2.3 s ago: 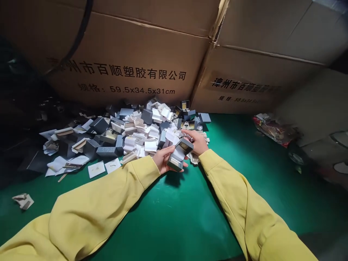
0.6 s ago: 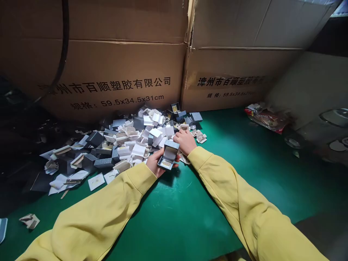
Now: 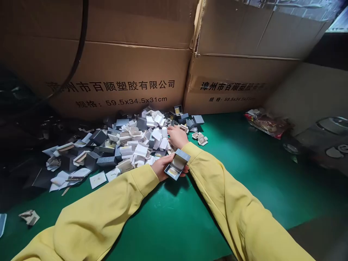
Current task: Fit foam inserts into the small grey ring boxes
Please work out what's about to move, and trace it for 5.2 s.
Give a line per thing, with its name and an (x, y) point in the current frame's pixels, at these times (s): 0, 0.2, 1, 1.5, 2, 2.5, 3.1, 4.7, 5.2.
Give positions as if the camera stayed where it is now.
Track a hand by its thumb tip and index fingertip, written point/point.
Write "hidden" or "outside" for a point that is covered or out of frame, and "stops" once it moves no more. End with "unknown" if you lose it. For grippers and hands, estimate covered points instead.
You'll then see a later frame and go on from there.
small grey ring box: (177, 165) (176, 161) (177, 152) (177, 154) (181, 155) (182, 157) (183, 157) (177, 164) (177, 164)
white foam insert: hidden hidden (187, 145) (188, 148) (181, 153) (181, 156) (181, 159) (177, 167) (178, 167)
left hand: (176, 156)/(185, 159) (174, 153)/(183, 155) (172, 149)/(180, 149) (173, 150)/(181, 151) (177, 152)/(179, 148) (178, 152)/(180, 150) (177, 153)/(182, 149) (182, 157)/(184, 156) (180, 157)/(183, 158)
right hand: (168, 137)/(168, 135) (170, 136)/(168, 136) (191, 147)/(190, 142) (190, 147)/(190, 136) (190, 149)/(184, 145) (188, 151)/(182, 148) (189, 149)/(187, 140) unknown

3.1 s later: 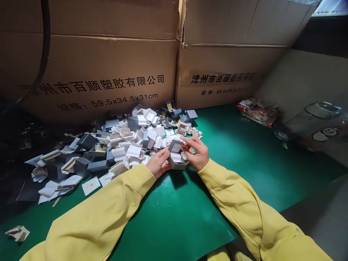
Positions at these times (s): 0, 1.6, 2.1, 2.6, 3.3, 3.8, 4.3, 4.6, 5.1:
small grey ring box: (177, 154) (172, 162) (172, 163) (170, 163) (160, 155) (155, 153) (158, 156) (158, 157) (164, 157)
white foam insert: (176, 157) (173, 165) (173, 165) (172, 165) (162, 156) (158, 153) (160, 156) (159, 157) (165, 159)
white foam insert: hidden hidden hidden hidden (183, 130) (179, 147) (177, 148) (177, 147) (180, 148)
left hand: (171, 151)/(176, 146) (177, 155)/(180, 153) (175, 155)/(179, 155) (174, 159)/(179, 154) (160, 146)/(163, 146) (158, 143)/(167, 144) (161, 146)/(168, 148) (163, 145)/(169, 149) (167, 149)/(172, 149)

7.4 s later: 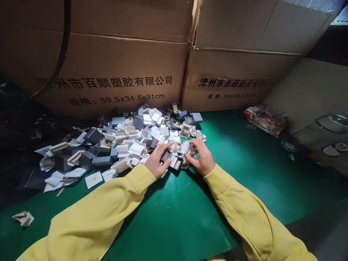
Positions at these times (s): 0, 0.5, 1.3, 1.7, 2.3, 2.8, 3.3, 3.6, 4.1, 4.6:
white foam insert: (185, 148) (184, 149) (177, 156) (177, 157) (178, 158) (175, 156) (175, 156) (177, 156) (178, 159) (180, 160)
left hand: (170, 159)/(173, 145) (173, 166)/(174, 155) (174, 166)/(172, 147) (174, 166)/(172, 148) (174, 167)/(175, 145) (174, 165)/(172, 143) (173, 163)/(174, 147) (174, 164)/(174, 149) (174, 165)/(175, 148) (175, 164)/(177, 148)
right hand: (187, 154)/(187, 144) (186, 156)/(185, 145) (180, 164)/(175, 151) (180, 165)/(177, 154) (180, 166)/(177, 159) (180, 165)/(175, 159) (181, 167)/(176, 159) (178, 164)/(177, 153) (175, 164)/(173, 158) (176, 166)/(174, 160)

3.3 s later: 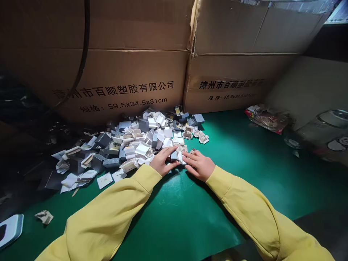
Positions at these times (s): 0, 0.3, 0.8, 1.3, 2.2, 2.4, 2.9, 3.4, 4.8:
small grey ring box: (174, 156) (175, 156) (175, 156) (176, 156) (176, 156) (176, 156) (175, 157) (176, 157) (183, 157)
white foam insert: (180, 156) (182, 156) (183, 158) (185, 159) hidden hidden hidden hidden (187, 166)
right hand: (186, 166)/(181, 159) (183, 163)/(182, 153) (181, 164)/(178, 157) (182, 165)/(179, 160) (180, 165)/(180, 162) (180, 163)/(180, 162) (179, 165)/(179, 163) (179, 174)/(176, 162) (186, 156)/(188, 158)

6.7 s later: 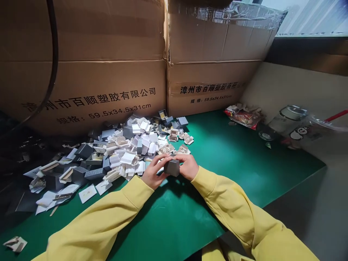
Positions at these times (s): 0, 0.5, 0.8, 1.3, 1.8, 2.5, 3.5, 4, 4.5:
small grey ring box: (172, 167) (171, 163) (172, 153) (208, 128) (201, 131) (197, 132) stops
small grey ring box: hidden hidden hidden hidden hidden hidden (162, 132) (171, 147) (160, 139)
pile of grey boxes and white inserts: (108, 157) (108, 157) (108, 157) (108, 157) (108, 157) (72, 173) (73, 178) stops
left hand: (169, 172)/(173, 159) (168, 169)/(170, 152) (172, 162)/(169, 144) (209, 133)/(202, 123) (198, 125)/(195, 117) (147, 134)/(152, 128) (160, 128)/(160, 127) (174, 149)/(168, 144) (155, 136)/(154, 137)
right hand: (171, 167)/(170, 166) (175, 164)/(173, 162) (172, 162)/(168, 151) (211, 133)/(209, 132) (208, 131)/(208, 127) (199, 138)/(197, 138) (184, 150)/(181, 143) (184, 148)/(182, 146) (189, 145)/(187, 142)

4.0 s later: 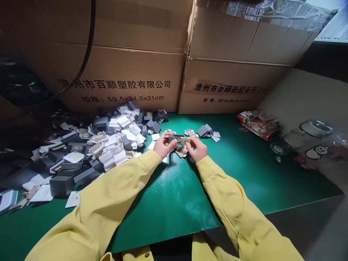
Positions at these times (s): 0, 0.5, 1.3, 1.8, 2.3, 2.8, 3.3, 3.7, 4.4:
small grey ring box: (175, 139) (166, 130) (150, 133) (151, 134) (152, 134) (166, 143) (168, 144) (168, 144) (168, 147)
white foam insert: hidden hidden hidden hidden (167, 144) (176, 139) (167, 149) (167, 148) hidden
left hand: (177, 141)/(173, 136) (162, 126)/(161, 127) (141, 133)/(151, 136) (140, 132)/(152, 137) (141, 132)/(153, 137) (168, 152)/(165, 139) (170, 156)/(166, 140) (169, 156)/(167, 140) (172, 159)/(169, 141)
right hand: (187, 143)/(185, 140) (193, 140)/(191, 137) (183, 137)/(181, 134) (167, 143)/(167, 144) (166, 146)/(171, 145) (179, 138)/(180, 140) (170, 146)/(170, 148) (169, 146)/(171, 148) (167, 148)/(171, 149)

